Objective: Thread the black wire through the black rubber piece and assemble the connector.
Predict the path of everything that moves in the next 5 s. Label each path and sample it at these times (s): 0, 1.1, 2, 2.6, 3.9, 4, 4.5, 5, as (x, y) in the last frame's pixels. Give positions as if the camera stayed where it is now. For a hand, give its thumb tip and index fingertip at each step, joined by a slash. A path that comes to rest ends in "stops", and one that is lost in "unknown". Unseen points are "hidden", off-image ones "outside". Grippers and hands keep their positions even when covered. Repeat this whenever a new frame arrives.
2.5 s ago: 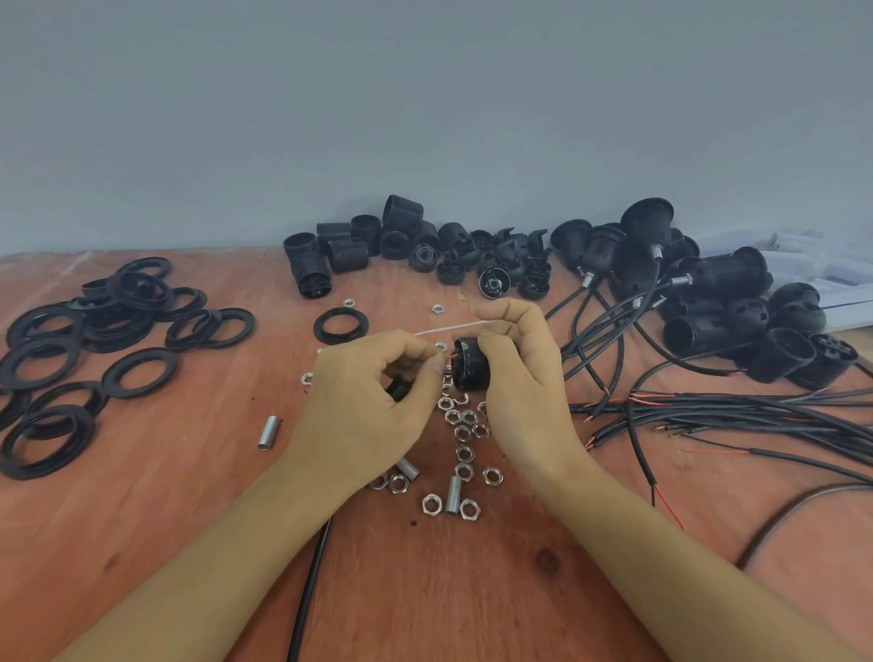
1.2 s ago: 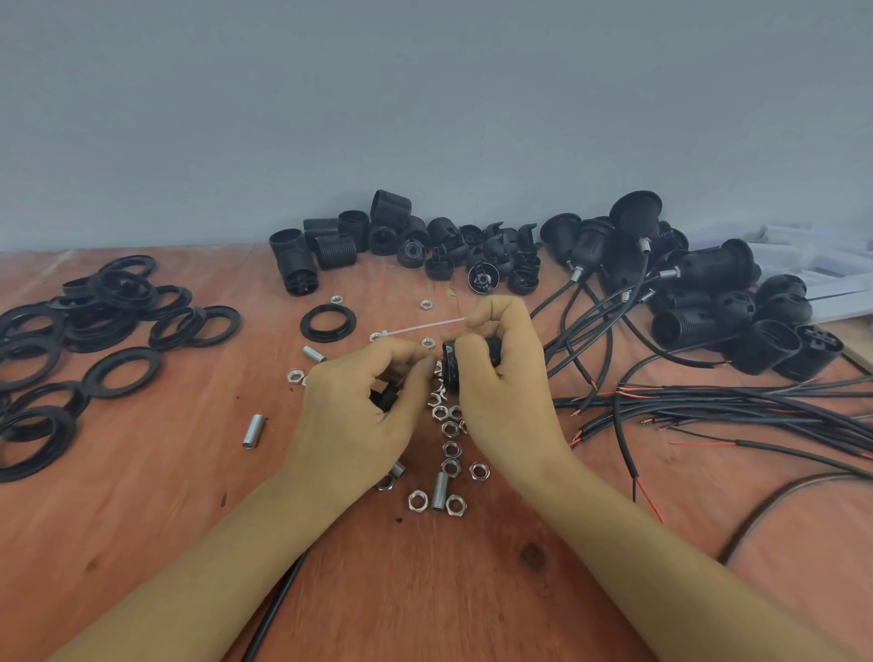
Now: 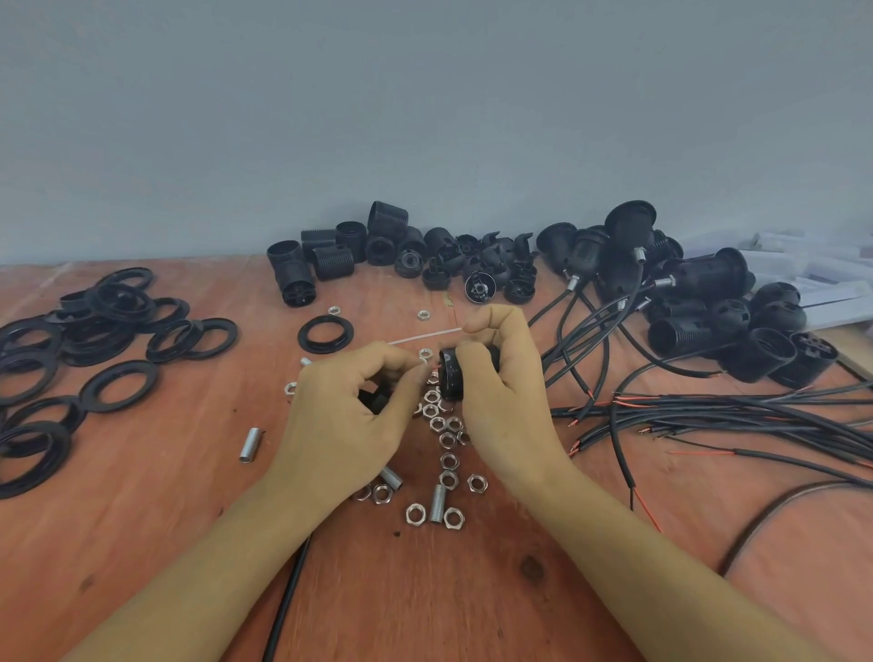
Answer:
black threaded socket body: (457, 373) (461, 333) (455, 338) (449, 345) (439, 357) (441, 355) (365, 277) (257, 250)
black socket cap with metal stem: (374, 399) (403, 367) (414, 358) (417, 373) (412, 366) (415, 365) (342, 322) (253, 296)
black cable: (289, 594) (323, 565) (318, 558) (304, 552) (309, 572) (310, 571) (302, 507) (261, 525)
left hand: (423, 363)/(432, 370) (446, 375)/(427, 301) (436, 374)/(426, 343) (408, 329)/(451, 379) (447, 364)/(462, 354) (451, 365)/(457, 357) (332, 289)/(380, 326) (219, 262)/(294, 308)
right hand: (456, 346)/(453, 332) (475, 290)/(463, 280) (479, 299)/(440, 322) (460, 311)/(430, 307) (450, 307)/(435, 347) (446, 306)/(430, 347) (443, 327)/(440, 332) (429, 361)/(434, 324)

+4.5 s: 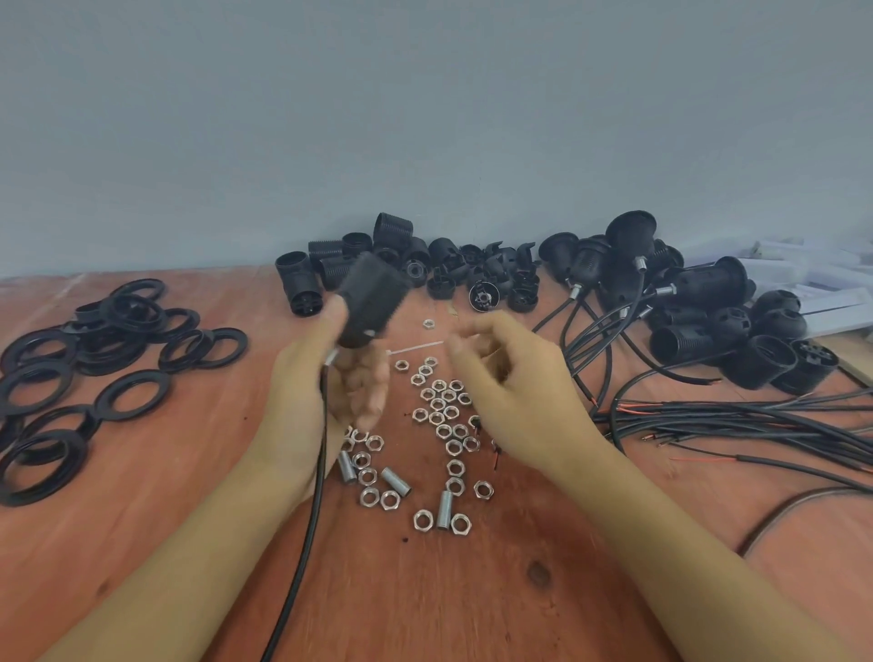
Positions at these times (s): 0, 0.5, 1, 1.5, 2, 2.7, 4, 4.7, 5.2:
black threaded socket body: (374, 288) (261, 262) (284, 271) (371, 323) (415, 352) (403, 359) (399, 337) (521, 281) (664, 210)
black socket cap with metal stem: (352, 332) (264, 307) (270, 312) (340, 344) (376, 367) (366, 370) (361, 350) (487, 293) (626, 260)
black cable: (314, 512) (268, 533) (257, 545) (256, 572) (267, 577) (254, 580) (255, 568) (383, 484) (647, 412)
black plastic ring: (333, 343) (333, 343) (331, 348) (443, 312) (446, 322) (433, 348) (426, 328) (555, 261) (664, 196)
left hand: (343, 300)/(388, 335) (235, 275)/(305, 319) (299, 303)/(297, 318) (374, 348)/(360, 312) (408, 378)/(391, 329) (399, 378)/(397, 351) (398, 362)/(389, 319) (374, 338)/(390, 329) (341, 349)/(334, 338)
right hand: (449, 336)/(446, 341) (435, 369)/(440, 333) (334, 354)/(350, 325) (447, 287)/(462, 252) (445, 326)/(423, 312) (441, 364)/(440, 301) (497, 280)/(487, 379) (513, 249)/(492, 266) (643, 213)/(702, 187)

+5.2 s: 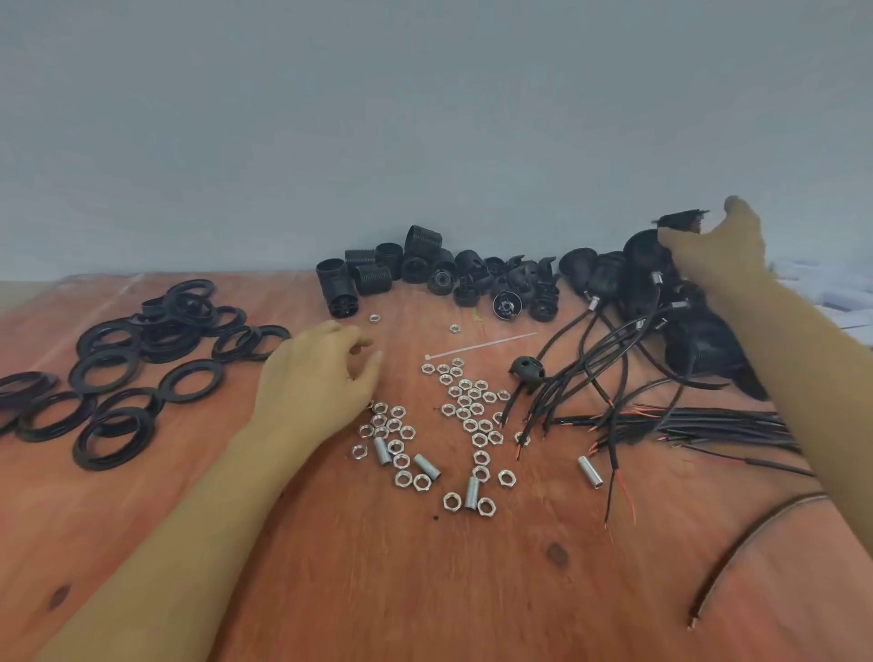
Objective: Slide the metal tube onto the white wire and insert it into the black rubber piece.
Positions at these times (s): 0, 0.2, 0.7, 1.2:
black threaded socket body: (681, 229) (691, 247) stops
black socket cap with metal stem: (645, 273) (698, 262) stops
black cable: (662, 416) (685, 370) stops
black plastic ring: (681, 217) (689, 235) stops
threaded metal tube: (427, 467) (427, 467) (429, 464) (434, 404)
left hand: (379, 346)/(371, 336) (380, 361)/(374, 346) (400, 408)/(405, 399) (421, 419)/(414, 412)
right hand: (660, 232)/(718, 209) (585, 241)/(608, 201) (400, 474)/(408, 461) (434, 405)/(426, 396)

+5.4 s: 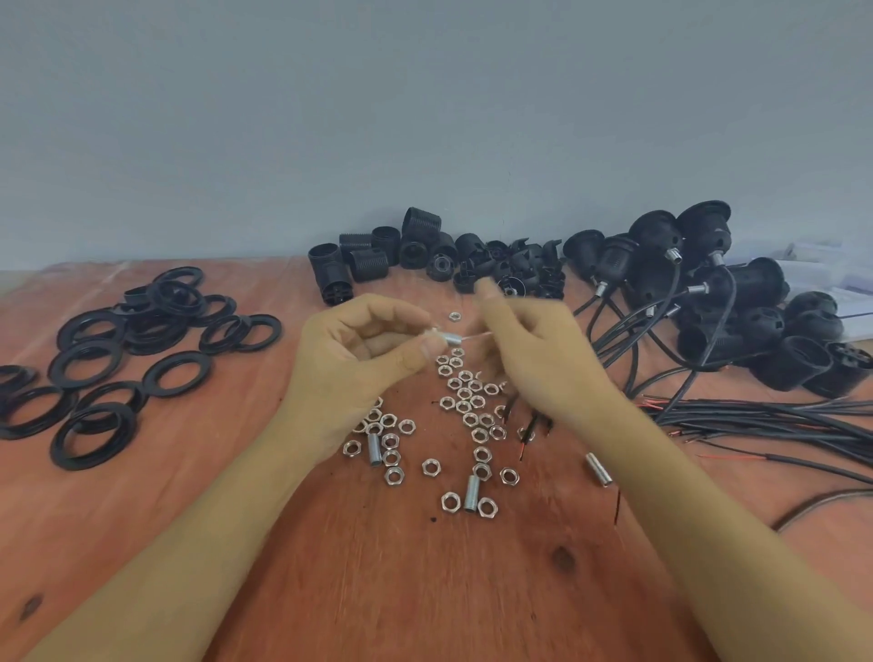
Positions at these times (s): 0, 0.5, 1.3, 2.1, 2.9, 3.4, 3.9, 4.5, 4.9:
threaded metal tube: (449, 338) (413, 318) (440, 351) (442, 328) (436, 331) (435, 357) (441, 359) (416, 330) (396, 308)
metal hex nut: (435, 334) (412, 319) (433, 350) (440, 328) (436, 331) (436, 357) (442, 359) hidden hidden
black pronged socket cap: hidden hidden (463, 349) (460, 327) (454, 329) (452, 357) (457, 360) (411, 298) (418, 309)
black cable: hidden hidden hidden hidden hidden (584, 414) (733, 426) (671, 385) (466, 342)
left hand: (440, 342)/(437, 322) (421, 334)/(417, 294) (433, 337)/(438, 343) (435, 334)/(438, 316) (429, 332)/(431, 316) (428, 355)/(436, 344) (433, 357)/(441, 348) (379, 284)/(419, 287) (387, 298)/(415, 302)
right hand: (473, 284)/(458, 343) (500, 280)/(508, 277) (466, 380)/(461, 327) (513, 285)/(469, 372) (496, 293)/(469, 377) (595, 425)/(577, 399) (546, 409)/(558, 413) (440, 286)/(428, 260) (450, 346)/(449, 319)

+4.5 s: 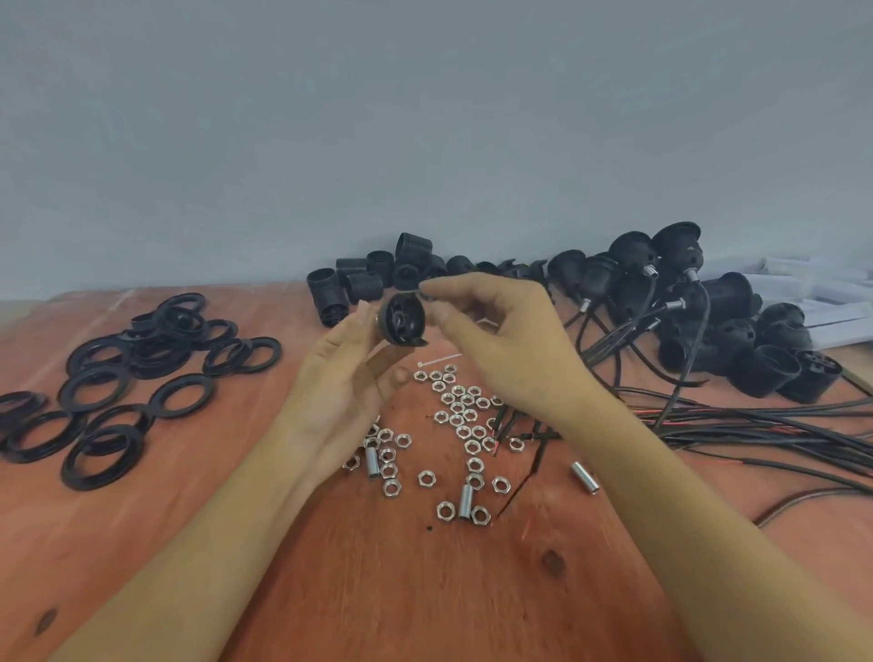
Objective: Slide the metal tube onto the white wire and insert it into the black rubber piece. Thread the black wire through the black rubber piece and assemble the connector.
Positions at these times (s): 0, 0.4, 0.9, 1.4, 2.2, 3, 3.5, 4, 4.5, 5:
threaded metal tube: (408, 349) (390, 329) hidden hidden (321, 317) (361, 362) (362, 375) (364, 388) hidden hidden
black pronged socket cap: (402, 319) (410, 329) (321, 288) (326, 298) (340, 322) (382, 363) (385, 360) (392, 379) (391, 379) (326, 344)
black cable: (641, 393) (455, 358) (424, 312) (417, 328) (422, 334) (444, 344) (445, 338) (433, 376) (192, 489) (363, 310)
left hand: (374, 307)/(410, 308) (381, 319)/(407, 323) (300, 303)/(316, 295) (298, 298)/(325, 296) (316, 300)/(338, 300) (351, 363)/(375, 337) (398, 391)/(407, 327) (391, 403)/(413, 370) (418, 344)/(433, 368) (360, 308)/(369, 324)
right hand: (429, 307)/(418, 284) (440, 363)/(439, 337) (469, 324)/(455, 324) (468, 330)/(462, 340) (470, 331)/(465, 337) (468, 318)/(471, 344) (471, 315)/(462, 305) (467, 342)/(461, 346) (446, 340)/(446, 333) (379, 276)/(380, 276)

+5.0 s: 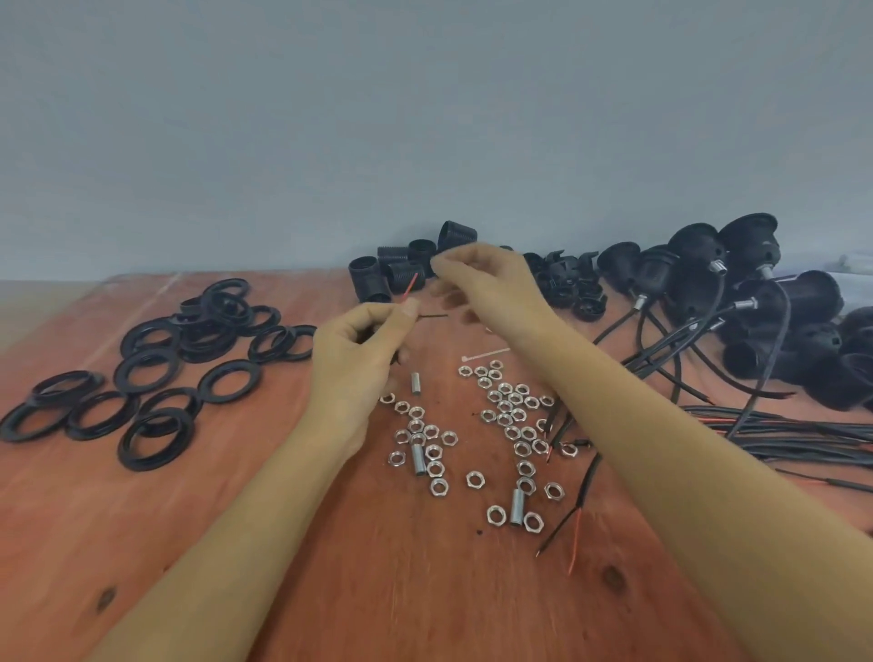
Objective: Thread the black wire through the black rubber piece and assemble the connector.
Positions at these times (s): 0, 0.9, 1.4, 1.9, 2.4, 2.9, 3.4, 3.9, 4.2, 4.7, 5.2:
black pronged socket cap: (375, 337) (376, 343) (438, 372) (434, 375) (432, 371) (426, 368) (428, 366) (421, 364) (426, 366) (428, 380) (430, 374)
black cable: (413, 303) (401, 316) (244, 547) (245, 551) (246, 549) (241, 550) (213, 570) (232, 542) (242, 537) (253, 534) (278, 506)
black threaded socket body: (374, 291) (500, 299) (524, 348) (533, 329) (521, 343) (512, 346) (515, 347) (516, 346) (517, 348) (515, 354) (525, 358)
left hand: (410, 300)/(420, 318) (421, 311)/(426, 317) (487, 339)/(495, 347) (483, 343)/(490, 348) (481, 340)/(487, 346) (473, 334)/(477, 341) (473, 339)/(479, 351) (478, 334)/(474, 345) (474, 340)/(480, 346) (476, 345)/(477, 349) (494, 340)/(487, 324)
right hand: (429, 267)/(429, 267) (497, 278)/(485, 287) (531, 320)/(495, 338) (546, 308)/(518, 323) (534, 315)/(504, 332) (529, 322)/(488, 326) (523, 334)/(500, 315) (523, 334)/(506, 319) (522, 336)/(509, 317) (514, 348)/(506, 326) (532, 316)/(502, 350)

